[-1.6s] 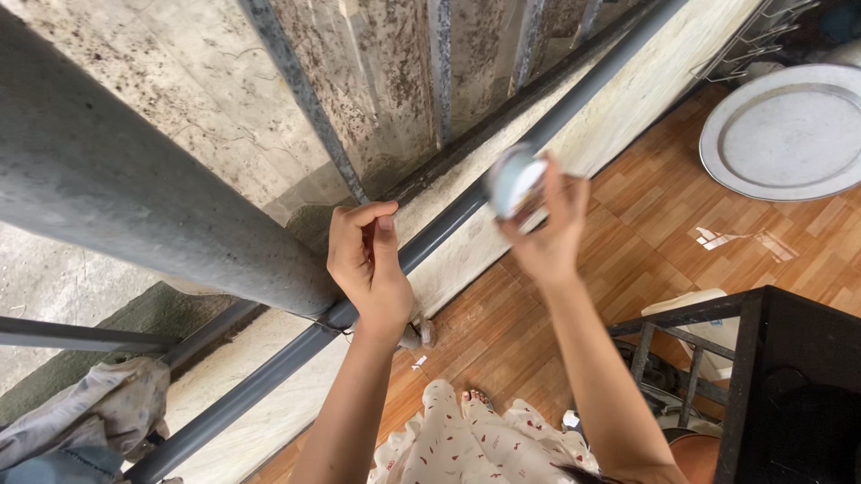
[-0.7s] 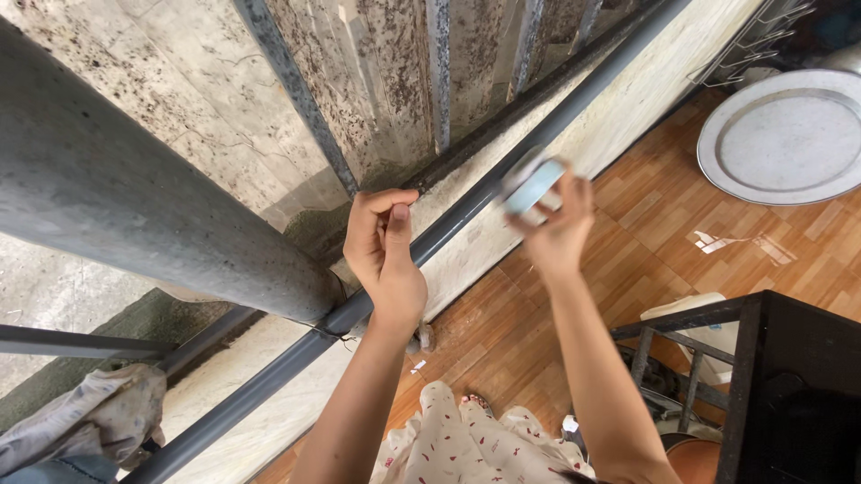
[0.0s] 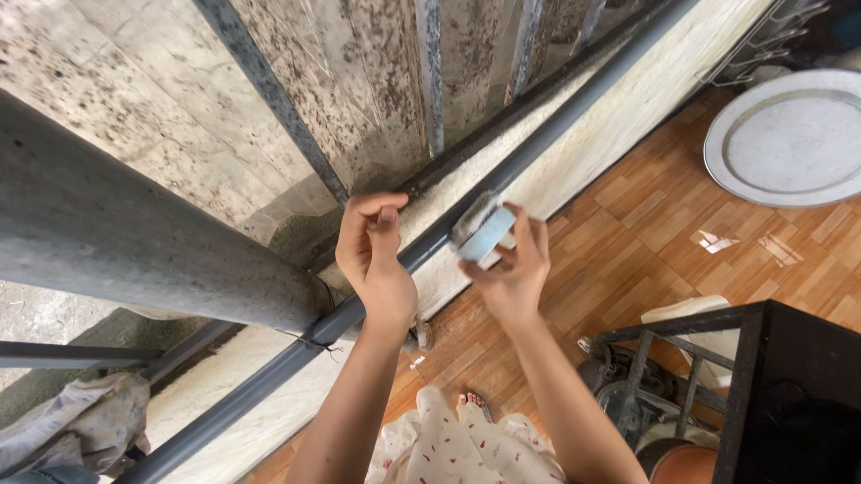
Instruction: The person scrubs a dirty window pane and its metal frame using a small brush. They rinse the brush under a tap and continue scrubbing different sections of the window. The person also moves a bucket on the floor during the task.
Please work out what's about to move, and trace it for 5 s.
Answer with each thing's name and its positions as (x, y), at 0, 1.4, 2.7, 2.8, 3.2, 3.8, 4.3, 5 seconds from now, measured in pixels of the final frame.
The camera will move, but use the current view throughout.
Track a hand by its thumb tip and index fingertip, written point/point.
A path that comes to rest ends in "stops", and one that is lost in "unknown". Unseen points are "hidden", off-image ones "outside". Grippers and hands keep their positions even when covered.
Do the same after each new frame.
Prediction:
light blue scrub brush: (483, 227) (532, 184) (484, 237) (491, 229) (505, 214) (470, 246) (511, 205) (485, 260)
left hand: (390, 207)/(400, 203) (385, 209)/(400, 205) (390, 229)/(401, 229) (391, 229)/(402, 230) (395, 233)/(407, 236) (392, 229)/(406, 235) (384, 233)/(399, 237) (371, 244)/(389, 246)
right hand: (465, 251)/(505, 198) (508, 208)/(557, 163) (496, 237)/(532, 199) (509, 224)/(535, 189) (512, 215)/(547, 190) (487, 244)/(520, 204) (527, 200)/(549, 182) (490, 275)/(513, 213)

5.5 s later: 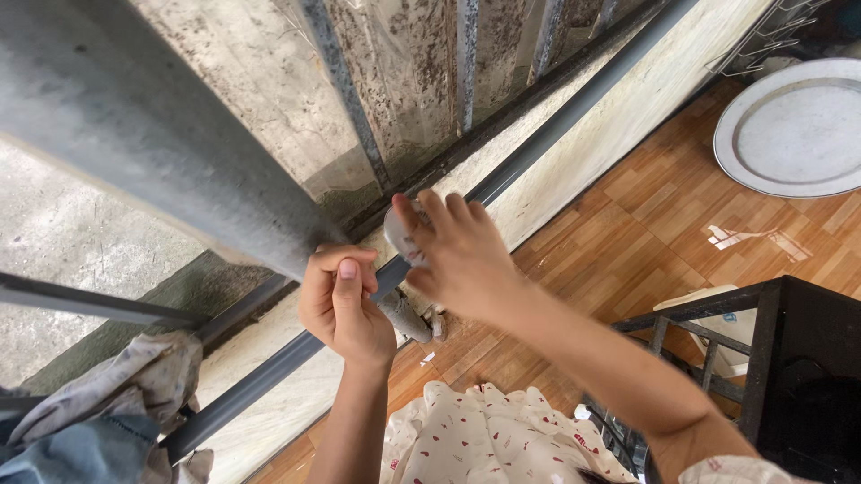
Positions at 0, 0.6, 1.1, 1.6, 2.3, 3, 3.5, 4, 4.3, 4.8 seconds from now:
light blue scrub brush: (408, 233) (508, 213) (593, 284) (668, 137) outside outside outside outside outside outside
left hand: (344, 262)/(368, 262) (385, 280)/(407, 279) (461, 264)/(482, 275) (488, 184)/(508, 192) (551, 65)/(559, 80) (600, 53)/(601, 45) outside outside outside outside
right hand: (431, 261)/(421, 198) (501, 243)/(535, 186) (626, 281)/(600, 254) (685, 128)/(716, 80) outside outside outside outside outside outside

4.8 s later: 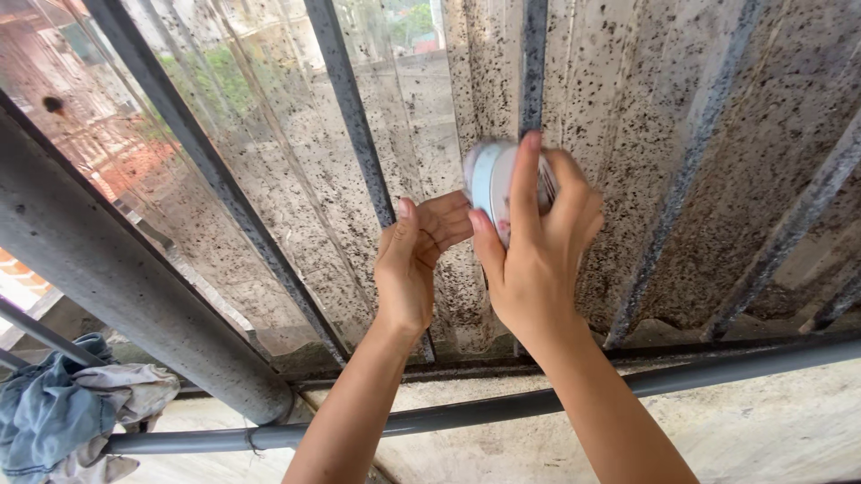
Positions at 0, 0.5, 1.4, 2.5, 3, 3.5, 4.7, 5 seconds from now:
light blue scrub brush: (500, 186) (491, 187) (481, 137) (498, 199) (629, 333) (817, 399) outside hidden
left hand: (400, 197)/(465, 198) (392, 194)/(462, 198) (388, 188)/(463, 198) (395, 213)/(463, 208) (515, 336)/(520, 342) (675, 391)/(665, 392) outside unknown
right hand: (479, 219)/(531, 159) (466, 221)/(518, 160) (448, 176)/(501, 104) (476, 225)/(531, 156) (697, 290)/(630, 274) outside/(821, 329) unknown

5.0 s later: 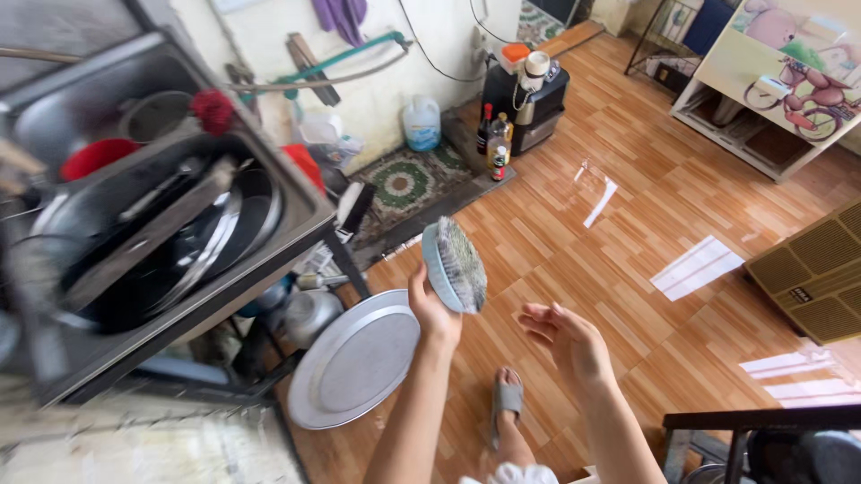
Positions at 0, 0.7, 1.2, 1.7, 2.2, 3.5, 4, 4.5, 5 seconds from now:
light blue scrub brush: (453, 265) (422, 99) (408, 113) (409, 128) (413, 132) (406, 116) (389, 60) (456, 116) (503, 310)
left hand: (417, 263)/(440, 246) (399, 88)/(417, 82) (392, 106)/(398, 107) (393, 123)/(397, 125) (404, 131)/(407, 131) (394, 115)/(400, 112) (379, 68)/(378, 59) (473, 121)/(447, 123) (541, 323)/(500, 345)
right hand: (560, 309)/(536, 310) (470, 75)/(468, 86) (429, 74)/(432, 78) (403, 94)/(402, 95) (408, 98)/(411, 103) (413, 86)/(413, 90) (388, 38)/(387, 46) (397, 57)/(401, 68) (429, 196)/(438, 212)

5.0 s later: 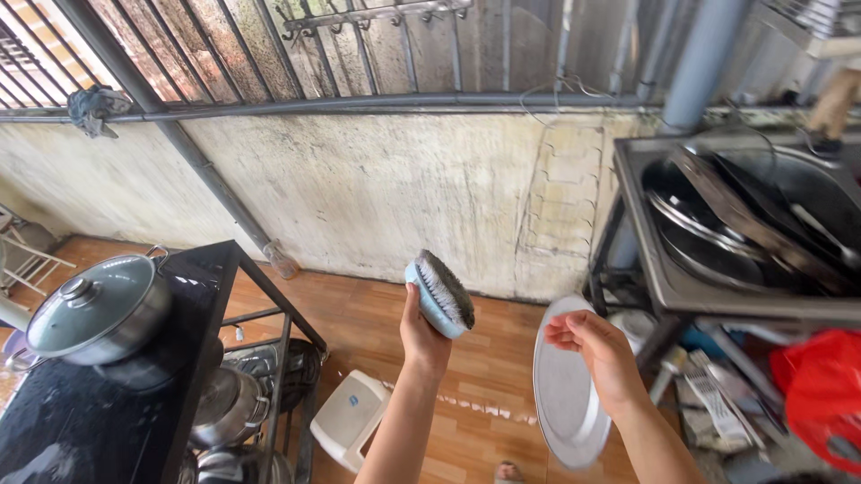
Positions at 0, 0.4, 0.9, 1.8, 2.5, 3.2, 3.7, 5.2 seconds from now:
light blue scrub brush: (440, 293) (374, 188) (282, 81) (289, 54) (284, 32) (289, 53) outside (217, 48)
left hand: (408, 287)/(426, 271) (350, 181)/(358, 179) (278, 76)/(261, 74) (299, 63)/(287, 40) (293, 45)/(280, 19) (298, 70)/(289, 40) (257, 5)/outside (231, 54)/(198, 47)
right hand: (577, 322)/(558, 326) (468, 168)/(458, 176) (352, 86)/(346, 92) (294, 76)/(292, 82) (294, 74)/(291, 80) (294, 69)/(291, 76) (293, 72)/(290, 78) (228, 57)/(224, 52)

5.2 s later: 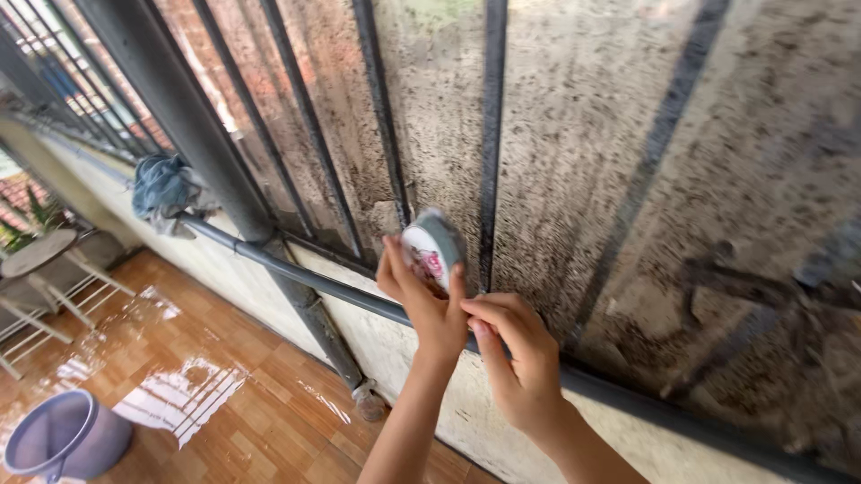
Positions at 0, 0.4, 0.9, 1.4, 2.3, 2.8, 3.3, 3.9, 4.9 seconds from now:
light blue scrub brush: (432, 251) (374, 216) (344, 150) (336, 144) (330, 111) (330, 89) (330, 23) (313, 13) outside
left hand: (460, 267)/(389, 243) (405, 228)/(342, 215) (349, 186)/(299, 155) (315, 179)/(297, 119) outside/(328, 21) outside/(325, 31) outside/(324, 33) outside/(327, 35) (245, 12)/(318, 52)
right hand: (479, 325)/(469, 307) (374, 259)/(389, 215) (343, 184)/(353, 141) (321, 171)/(337, 123) (319, 125)/(329, 79) (319, 108)/(327, 55) (326, 66)/(323, 0) (307, 48)/outside outside

